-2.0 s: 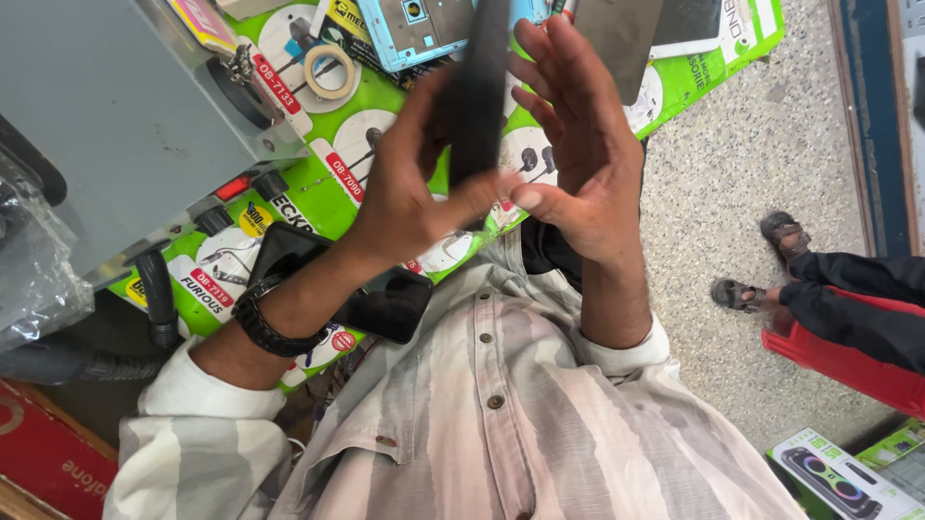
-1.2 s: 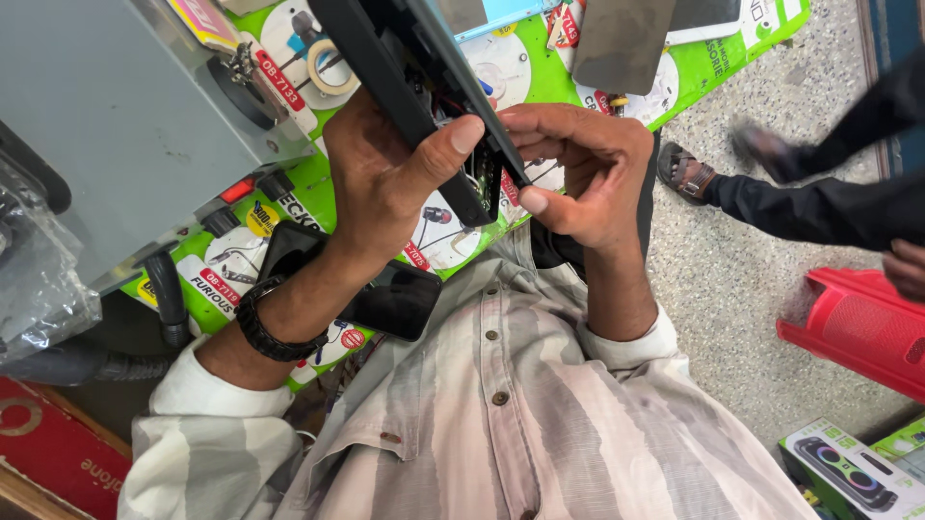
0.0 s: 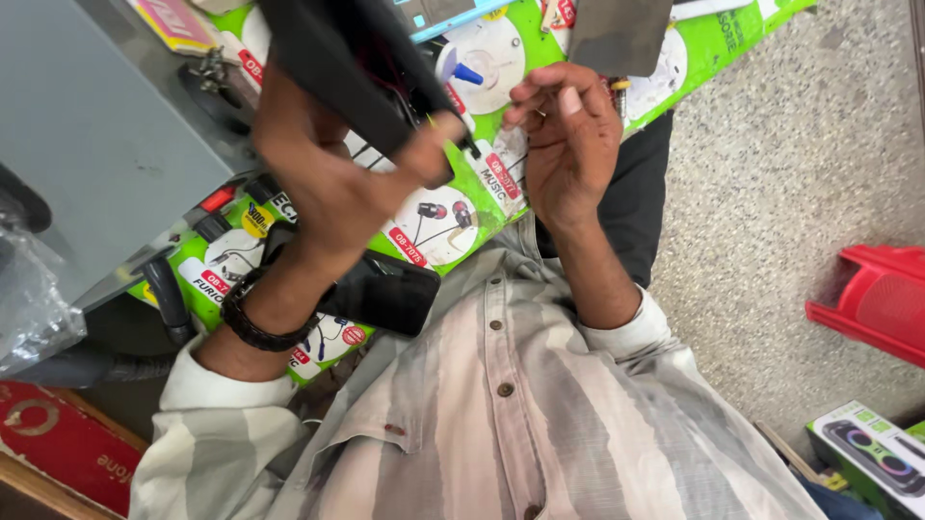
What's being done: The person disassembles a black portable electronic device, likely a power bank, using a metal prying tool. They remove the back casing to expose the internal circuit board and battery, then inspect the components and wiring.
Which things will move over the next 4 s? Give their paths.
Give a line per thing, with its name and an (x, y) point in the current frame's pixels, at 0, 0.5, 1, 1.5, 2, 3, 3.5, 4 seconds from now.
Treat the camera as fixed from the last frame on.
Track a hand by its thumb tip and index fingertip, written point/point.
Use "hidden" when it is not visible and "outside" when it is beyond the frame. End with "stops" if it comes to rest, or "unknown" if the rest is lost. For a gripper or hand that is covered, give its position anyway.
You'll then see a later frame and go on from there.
black power bank case shell: (344, 79) (376, 97) (383, 98) (380, 107) (476, 220) (490, 234) (500, 297) (498, 302)
black power bank cover: (405, 65) (440, 79) (443, 78) (435, 82) (508, 226) (512, 234) (515, 293) (512, 301)
left hand: (442, 135)/(386, 80) (417, 101)/(442, 90) (427, 114)/(456, 102) (433, 115)/(451, 105) (487, 196)/(492, 197) (464, 153)/(467, 67) (510, 210)/(508, 189) (519, 221)/(509, 206)
right hand: (570, 102)/(540, 79) (504, 172)/(499, 118) (521, 164)/(513, 125) (533, 178)/(517, 132) (558, 267)/(526, 104) (490, 337)/(539, 156) (550, 252)/(526, 193) (519, 268)/(530, 216)

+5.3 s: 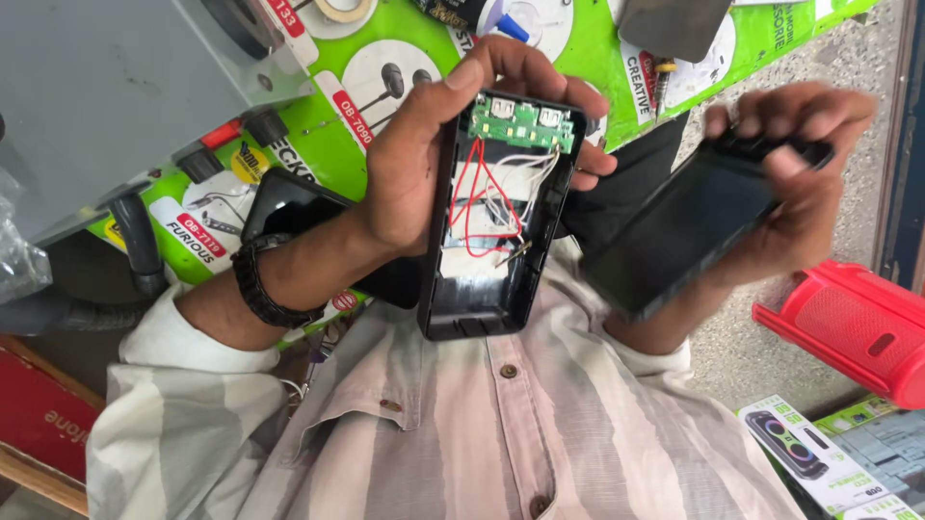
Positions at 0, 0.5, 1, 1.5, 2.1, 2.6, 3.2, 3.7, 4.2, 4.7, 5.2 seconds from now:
black power bank case shell: (499, 217) (502, 209) (498, 195) (515, 214) (504, 202) (514, 178) (462, 100) (454, 93) stops
black power bank cover: (697, 224) (680, 22) (611, 17) stops
green circuit board with red and white wires: (522, 123) (523, 112) (517, 98) (546, 129) (562, 163) (680, 65) (611, 79) (570, 59) (559, 63) (555, 41) (587, 53)
left hand: (460, 70)/(536, 106) (438, 44)/(548, 87) (439, 35)/(534, 81) (514, 83)/(555, 107) (469, 38)/(533, 66) (468, 32)/(520, 45) outside (561, 84)/(544, 71) (544, 69)/(538, 67) (533, 38)/(535, 46) (569, 83)/(600, 41)
right hand: (784, 164)/(816, 144) (683, 54)/(753, 74) (664, 85)/(688, 107) (534, 151)/(579, 123) (556, 171)/(581, 179) (710, 97)/(680, 83) (628, 97)/(610, 106) (574, 117)/(584, 81) (612, 112)/(618, 72) (632, 109)/(649, 81) (692, 116)/(672, 97)

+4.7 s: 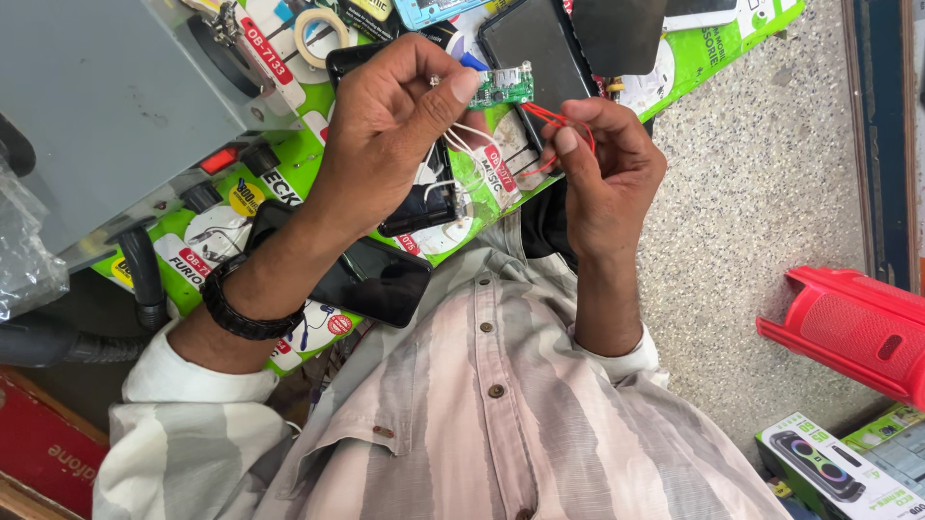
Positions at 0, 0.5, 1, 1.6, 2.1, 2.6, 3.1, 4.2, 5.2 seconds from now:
green circuit board with red and white wires: (488, 88) (504, 91) (535, 135) (488, 116) (488, 130) (485, 128) (487, 135) (448, 86) (478, 93)
left hand: (464, 86)/(470, 92) (494, 115)/(513, 82) (469, 136)/(517, 122) (501, 111)/(492, 94) (500, 121)/(494, 93) (493, 124)/(484, 83) (502, 126)/(494, 99) (461, 72)/(446, 98) (479, 112)/(496, 89)
right hand: (566, 136)/(575, 112) (605, 133)/(590, 121) (584, 126)/(577, 121) (547, 134)/(551, 116) (595, 115)/(596, 107) (620, 110)/(614, 81) (626, 118)/(624, 81) (611, 116)/(639, 87) (680, 130)/(680, 98)

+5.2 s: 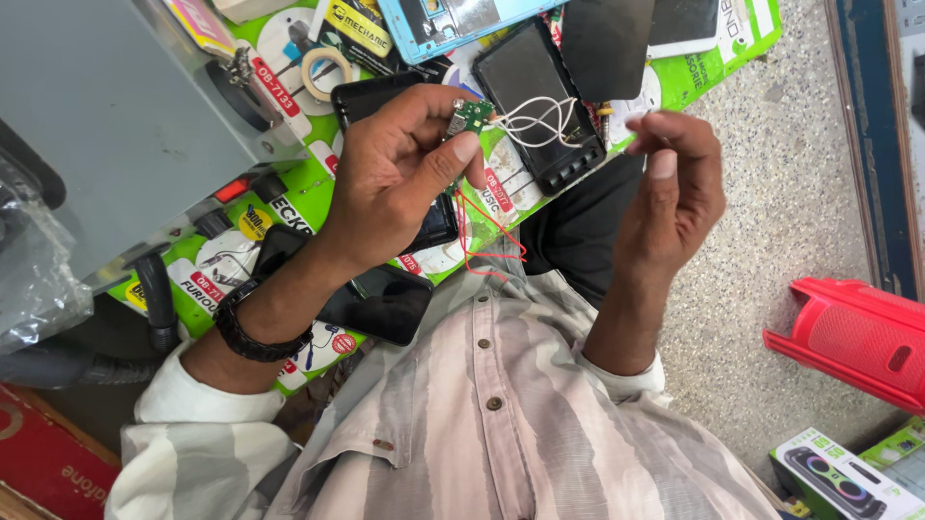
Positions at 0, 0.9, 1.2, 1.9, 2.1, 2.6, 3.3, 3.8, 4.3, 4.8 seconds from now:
green circuit board with red and white wires: (465, 124) (445, 139) (467, 125) (501, 169) (506, 174) (507, 163) (457, 143) (445, 134) (448, 151) (416, 86)
left hand: (467, 141)/(482, 119) (451, 129)/(473, 119) (466, 142)/(475, 122) (494, 188)/(498, 166) (501, 192)/(510, 173) (493, 179)/(500, 172) (456, 129)/(471, 122) (437, 111)/(464, 115) (451, 130)/(470, 143) (418, 102)/(424, 102)
right hand: (657, 151)/(655, 122) (596, 134)/(600, 114) (603, 145)/(623, 115) (518, 183)/(518, 181) (525, 185)/(518, 189) (541, 177)/(521, 210) (586, 152)/(613, 145) (592, 151)/(629, 131) (622, 131)/(642, 111) (586, 136)/(600, 126)

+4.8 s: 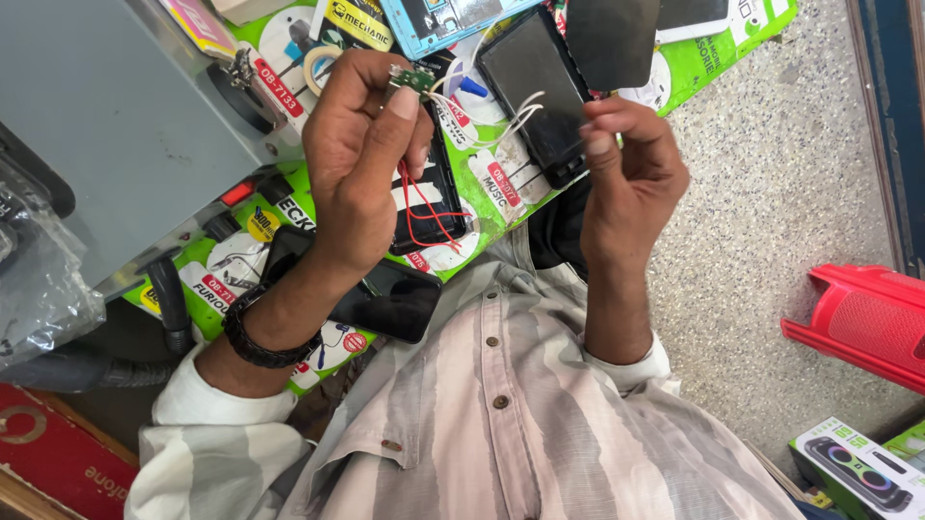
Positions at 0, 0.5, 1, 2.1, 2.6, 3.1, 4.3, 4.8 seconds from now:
green circuit board with red and white wires: (410, 84) (430, 117) (418, 111) (471, 135) (470, 139) (470, 140) (477, 136) (499, 143)
left hand: (413, 100)/(420, 99) (467, 118)/(459, 106) (456, 115)/(454, 95) (449, 112)/(483, 119) (450, 115)/(482, 129) (448, 117)/(483, 133) (460, 114)/(491, 130) (479, 132)/(515, 130)
right hand: (587, 128)/(601, 118) (524, 158)/(556, 119) (507, 172)/(518, 134) (560, 128)/(556, 121) (563, 138)/(564, 133) (560, 143)/(562, 137) (509, 165)/(531, 131) (513, 163)/(507, 158)

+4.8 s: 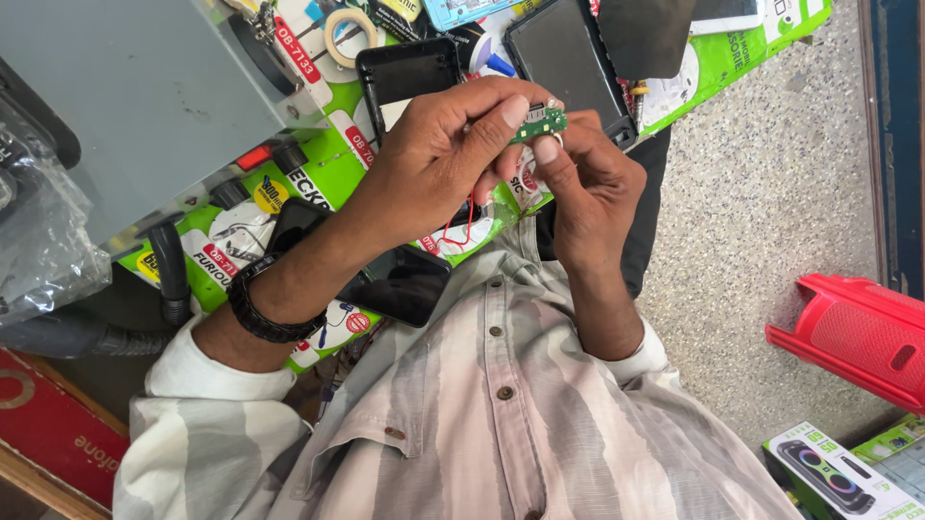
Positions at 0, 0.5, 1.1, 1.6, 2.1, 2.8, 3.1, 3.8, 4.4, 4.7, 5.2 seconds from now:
green circuit board with red and white wires: (532, 124) (552, 103) (553, 97) (557, 102) (556, 121) (555, 114) (556, 114) (535, 141) (529, 143) (548, 133) (534, 134)
left hand: (518, 108)/(552, 111) (520, 132)/(538, 113) (500, 119)/(523, 120) (501, 114)/(528, 113) (512, 128)/(534, 138) (518, 129)/(531, 130) (517, 120)/(530, 116) (516, 120)/(518, 132) (515, 114)/(520, 133) (515, 114)/(527, 126) (514, 122)/(508, 137)
right hand: (542, 147)/(535, 142) (580, 133)/(561, 133) (600, 123)/(566, 128) (596, 133)/(568, 147) (593, 126)/(578, 100) (580, 122)/(571, 107) (581, 129)/(577, 99) (569, 148)/(562, 136) (562, 155)/(561, 148) (577, 153)/(577, 141) (551, 143)/(568, 138)

